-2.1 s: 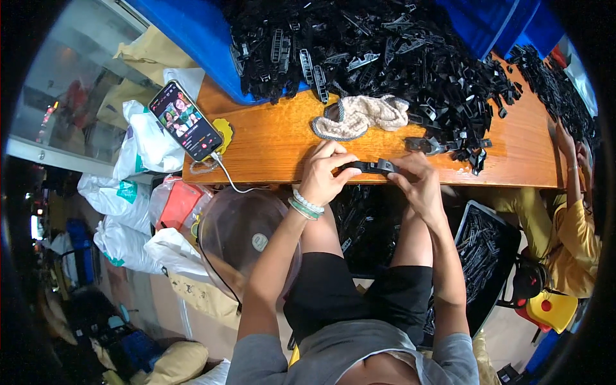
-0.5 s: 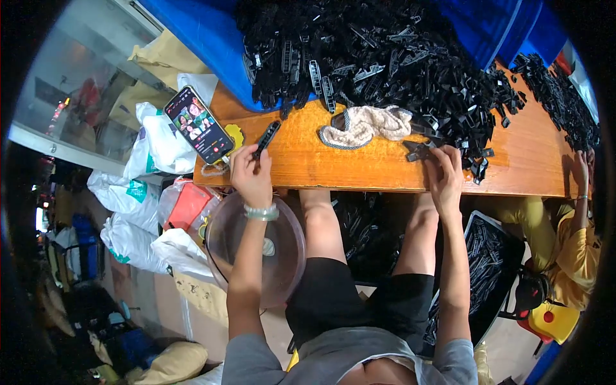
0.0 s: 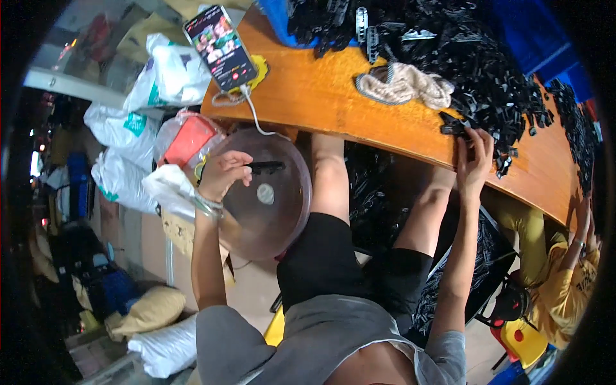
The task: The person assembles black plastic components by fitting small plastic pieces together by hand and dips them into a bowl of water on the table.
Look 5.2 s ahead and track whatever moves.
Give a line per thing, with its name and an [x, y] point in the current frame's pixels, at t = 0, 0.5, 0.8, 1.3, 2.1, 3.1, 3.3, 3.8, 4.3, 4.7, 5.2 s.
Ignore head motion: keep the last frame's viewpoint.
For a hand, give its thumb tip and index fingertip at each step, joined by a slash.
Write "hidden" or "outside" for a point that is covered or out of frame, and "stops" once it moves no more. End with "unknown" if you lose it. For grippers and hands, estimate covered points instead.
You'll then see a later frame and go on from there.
long black plastic piece: [265, 167] [302, 151] [332, 140] [381, 124] [340, 109] [399, 137] [397, 138] hidden hidden hidden hidden
small black plastic clip: hidden hidden hidden hidden [433, 131] [418, 140] [407, 141] hidden hidden hidden hidden
long black plastic piece: hidden hidden hidden hidden hidden hidden hidden hidden [319, 113] [262, 197] [371, 137]
left hand: [249, 172]/[249, 162] [244, 199]/[243, 194] [325, 145]/[328, 137] [369, 128]/[374, 109] [361, 120]/[343, 112] [391, 141]/[390, 129] [393, 142]/[394, 132] [370, 61]/[355, 57] [310, 133]/[308, 116] [258, 207]/[254, 199] [367, 149]/[365, 134]
right hand: [460, 139]/[467, 127] [463, 141]/[465, 127] [458, 143]/[459, 129] [455, 145]/[461, 132] [435, 142]/[442, 128] [423, 150]/[424, 134] [416, 149]/[417, 133] [449, 141]/[458, 127] [454, 137]/[459, 132] [453, 133]/[458, 130] [470, 141]/[470, 131]

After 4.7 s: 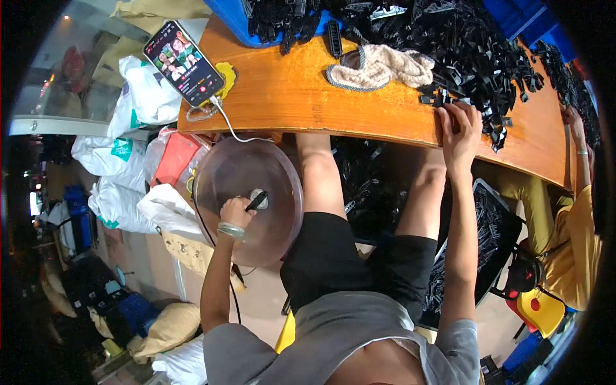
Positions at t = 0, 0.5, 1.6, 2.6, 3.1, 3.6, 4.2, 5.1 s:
long black plastic piece: [255, 201] [352, 127] [382, 119] hidden hidden hidden hidden hidden
small black plastic clip: hidden [459, 107] [397, 123] hidden hidden hidden hidden hidden
long black plastic piece: hidden hidden hidden [293, 122] [290, 188] [385, 122] [381, 124] hidden
small black plastic clip: hidden [420, 99] [420, 99] [417, 99] [419, 95] [426, 115] [401, 126] hidden
long black plastic piece: [334, 38] [334, 38] [334, 38] [334, 38] [334, 38] [334, 38] [334, 38] [272, 146]
left hand: [253, 211]/[247, 204] [350, 140]/[345, 124] [382, 123]/[393, 94] [293, 144]/[282, 125] [291, 198]/[282, 190] [374, 121]/[377, 104] [379, 126]/[378, 112] [252, 156]/[255, 144]
right hand: [442, 109]/[447, 104] [461, 116]/[461, 105] [403, 132]/[404, 120] [415, 105]/[423, 97] [420, 104]/[425, 89] [421, 121]/[426, 109] [406, 140]/[408, 124] [444, 105]/[444, 98]

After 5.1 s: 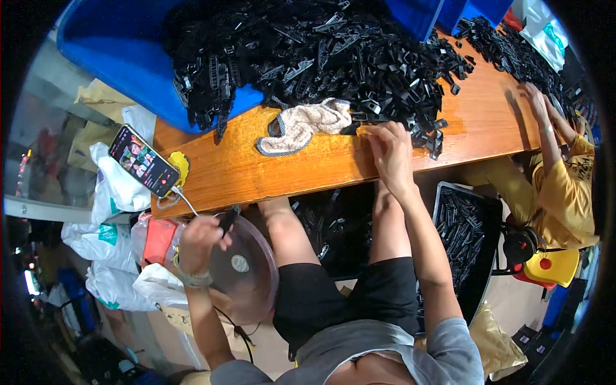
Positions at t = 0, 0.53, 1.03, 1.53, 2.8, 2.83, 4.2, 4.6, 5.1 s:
long black plastic piece: [227, 221] [225, 270] [225, 252] [316, 166] hidden hidden hidden hidden hidden
long black plastic piece: hidden hidden hidden hidden hidden hidden [227, 280] [278, 216] [315, 178]
small black plastic clip: hidden hidden hidden hidden hidden hidden [334, 138] [341, 153] [331, 173]
beige knitted cloth: [304, 125] [304, 125] [304, 125] [304, 125] [318, 118] [316, 119] [303, 127] stops
left hand: [217, 231]/[218, 220] [216, 269]/[216, 265] [217, 259]/[218, 253] [309, 172]/[306, 160] [317, 148]/[311, 135] [319, 150]/[313, 140] [223, 270]/[223, 271] [269, 224]/[265, 214] [310, 184]/[307, 174]
right hand: [370, 136]/[368, 130] [342, 132]/[346, 118] [375, 139]/[369, 120] [360, 141]/[355, 123] [359, 125]/[358, 116] [359, 123]/[359, 115] [344, 150]/[337, 132] [347, 160]/[344, 147] [340, 178]/[336, 167]

